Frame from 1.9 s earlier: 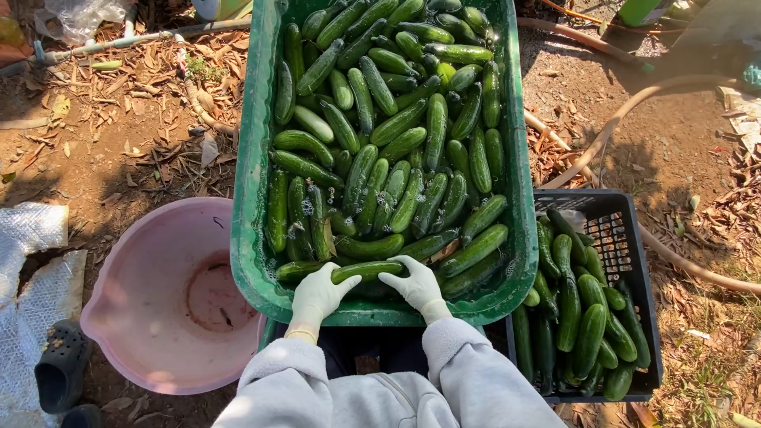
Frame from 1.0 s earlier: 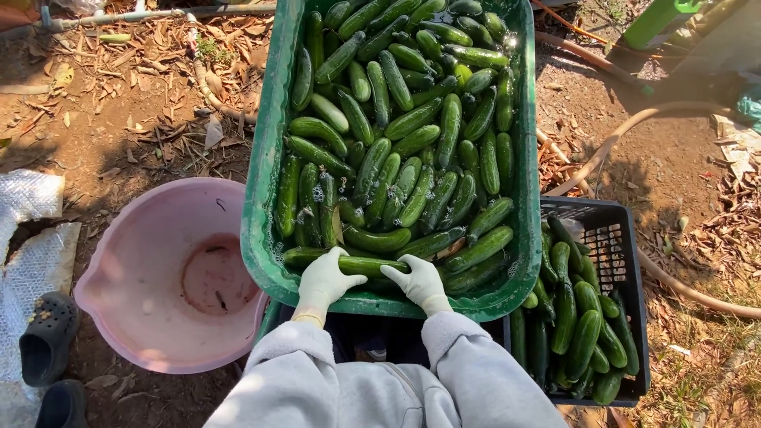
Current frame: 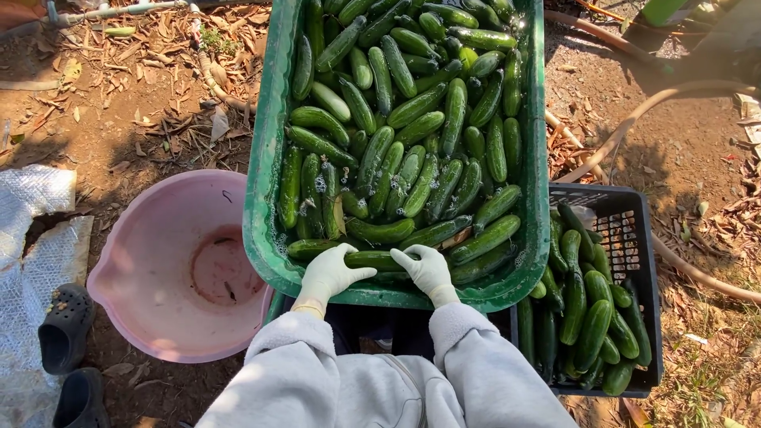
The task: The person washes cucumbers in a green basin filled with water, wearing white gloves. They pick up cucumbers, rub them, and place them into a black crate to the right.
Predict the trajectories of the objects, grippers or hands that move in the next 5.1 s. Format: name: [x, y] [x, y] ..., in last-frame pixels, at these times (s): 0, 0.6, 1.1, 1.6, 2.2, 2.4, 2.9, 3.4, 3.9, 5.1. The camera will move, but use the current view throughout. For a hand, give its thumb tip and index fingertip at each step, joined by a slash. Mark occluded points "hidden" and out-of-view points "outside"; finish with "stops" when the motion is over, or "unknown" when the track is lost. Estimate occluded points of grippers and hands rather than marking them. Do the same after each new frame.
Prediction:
left hand: [377, 273]/[357, 257] [370, 268]/[352, 253] [374, 279]/[359, 251] [373, 271]/[353, 249] [377, 281]/[360, 265] [375, 274]/[360, 263] [373, 265]/[355, 259] [376, 272]/[356, 262] [376, 264]/[354, 258] [368, 247]/[349, 266]
right hand: [387, 254]/[399, 257] [391, 256]/[396, 247] [392, 263]/[394, 236] [397, 248]/[401, 256] [401, 244]/[409, 260] [414, 239]/[410, 229] [397, 249]/[404, 253] [397, 255]/[398, 250] [387, 273]/[389, 251] [396, 261]/[397, 238]

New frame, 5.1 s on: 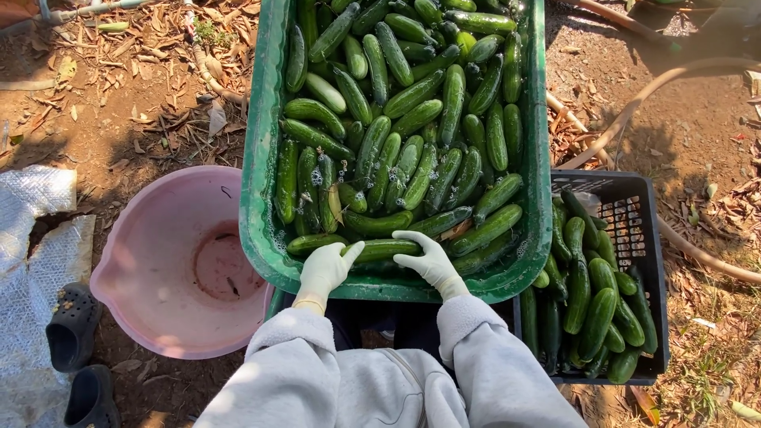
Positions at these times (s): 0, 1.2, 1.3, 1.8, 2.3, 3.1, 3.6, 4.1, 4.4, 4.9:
green cucumber: [382, 250] [395, 250] [418, 249] [601, 293] [567, 276] [556, 260] stops
green cucumber: hidden hidden hidden [433, 261] [433, 261] [433, 261] [426, 250] [404, 243] [380, 253] [375, 253]
left hand: [364, 243]/[346, 262] [360, 255]/[348, 244] [359, 257]/[348, 244] [357, 255]/[346, 245] [358, 255]/[347, 246] [357, 255]/[346, 246] [357, 255]/[347, 245] [371, 265]/[358, 235] [371, 268]/[362, 243] [378, 268]/[359, 253]
right hand: [394, 256]/[394, 232] [408, 255]/[417, 244] [435, 259]/[444, 246] [614, 321]/[612, 321] [570, 307]/[588, 296] [434, 274]/[431, 249] [419, 264]/[417, 256] [419, 229]/[425, 210] [403, 244]/[406, 234] [387, 248]/[391, 231]

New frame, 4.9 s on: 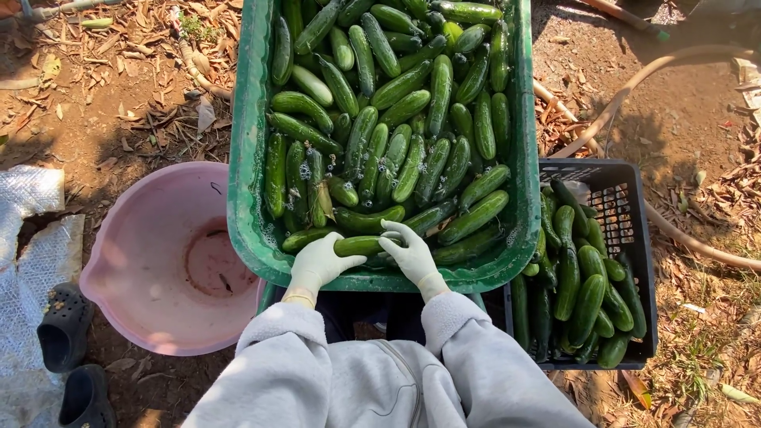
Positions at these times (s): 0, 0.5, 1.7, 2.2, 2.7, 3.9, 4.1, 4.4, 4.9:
left hand: [367, 260]/[347, 246] [364, 253]/[343, 241] [352, 234]/[334, 247] [356, 236]/[340, 238] [352, 232]/[340, 241] [353, 238]/[333, 228] [355, 246]/[332, 223] [358, 245]/[334, 221] [359, 257]/[334, 244]
right hand: [375, 240]/[380, 223] [373, 245]/[381, 248] [379, 247]/[382, 242] [382, 255]/[379, 241] [380, 246]/[383, 238] [378, 257]/[381, 239] [378, 256]/[382, 238] [382, 252]/[386, 231] [392, 255]/[387, 232]

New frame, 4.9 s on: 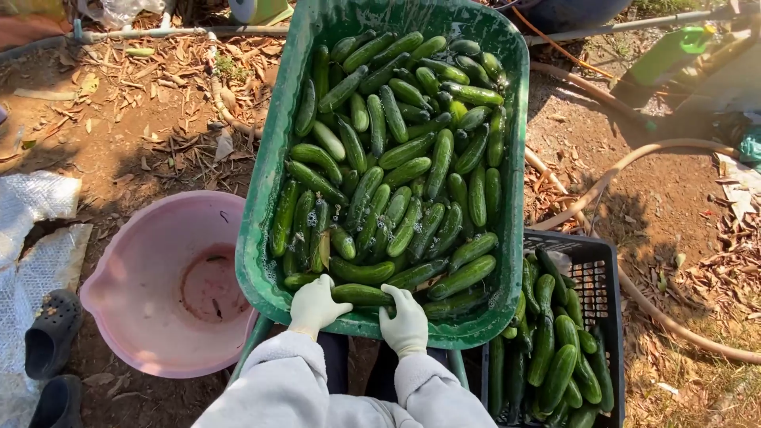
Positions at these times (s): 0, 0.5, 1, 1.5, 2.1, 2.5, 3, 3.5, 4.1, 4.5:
left hand: [352, 306]/[331, 289] [348, 309]/[342, 286] [356, 299]/[334, 286] [335, 296]/[341, 277] [351, 308]/[345, 282] [351, 273]/[336, 287] [353, 275]/[336, 282] [357, 307]/[351, 281] [356, 304]/[348, 284] [363, 299]/[346, 283]
right hand: [383, 309]/[382, 286] [380, 312]/[383, 289] [378, 308]/[385, 290] [366, 311]/[383, 287] [371, 309]/[382, 290] [364, 310]/[378, 292] [363, 311]/[380, 293] [372, 296]/[382, 287] stops

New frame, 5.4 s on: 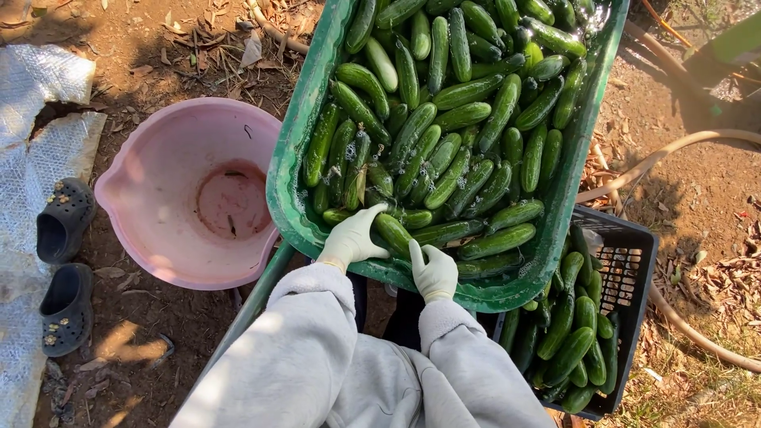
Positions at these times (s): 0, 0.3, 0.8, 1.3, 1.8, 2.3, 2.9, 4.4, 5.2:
left hand: [391, 259]/[388, 208] [392, 239]/[382, 224] [381, 250]/[383, 217] [389, 250]/[376, 216] [390, 251]/[373, 226] [399, 228]/[371, 233] [391, 227]/[370, 215] [386, 247]/[388, 214] [395, 238]/[374, 227]
right hand: [409, 241]/[417, 254] [398, 254]/[417, 232] [391, 256]/[405, 236] [398, 248]/[410, 240] [402, 248]/[416, 238] [413, 240]/[426, 229] [408, 242]/[417, 236] [424, 232]/[419, 247] [409, 243]/[417, 237]

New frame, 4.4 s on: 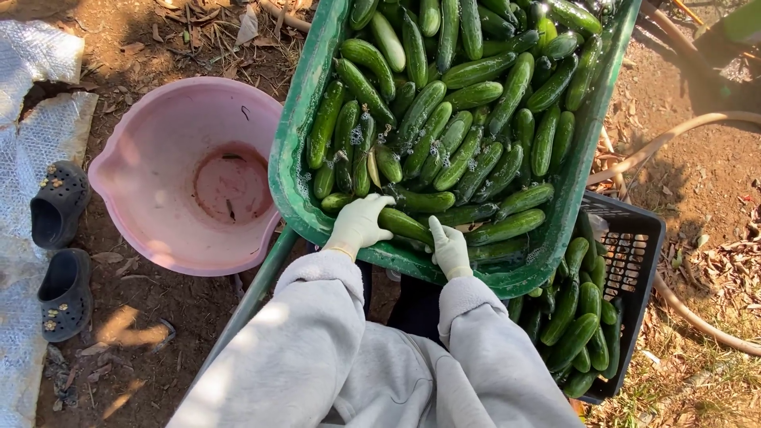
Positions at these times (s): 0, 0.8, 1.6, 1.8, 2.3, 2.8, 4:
green cucumber: [405, 226] [404, 221] [408, 208] [407, 211] [403, 224] stops
left hand: [393, 236]/[395, 202] [403, 227]/[380, 215] [402, 222]/[382, 205] [393, 227]/[384, 179] [384, 231]/[384, 203] [392, 237]/[389, 212] [399, 218]/[377, 208]
right hand: [432, 219]/[426, 235] [416, 232]/[424, 225] [435, 216]/[426, 242] [432, 217]/[427, 245] [409, 239]/[417, 224] [423, 218]/[417, 249] [418, 226]/[421, 227]

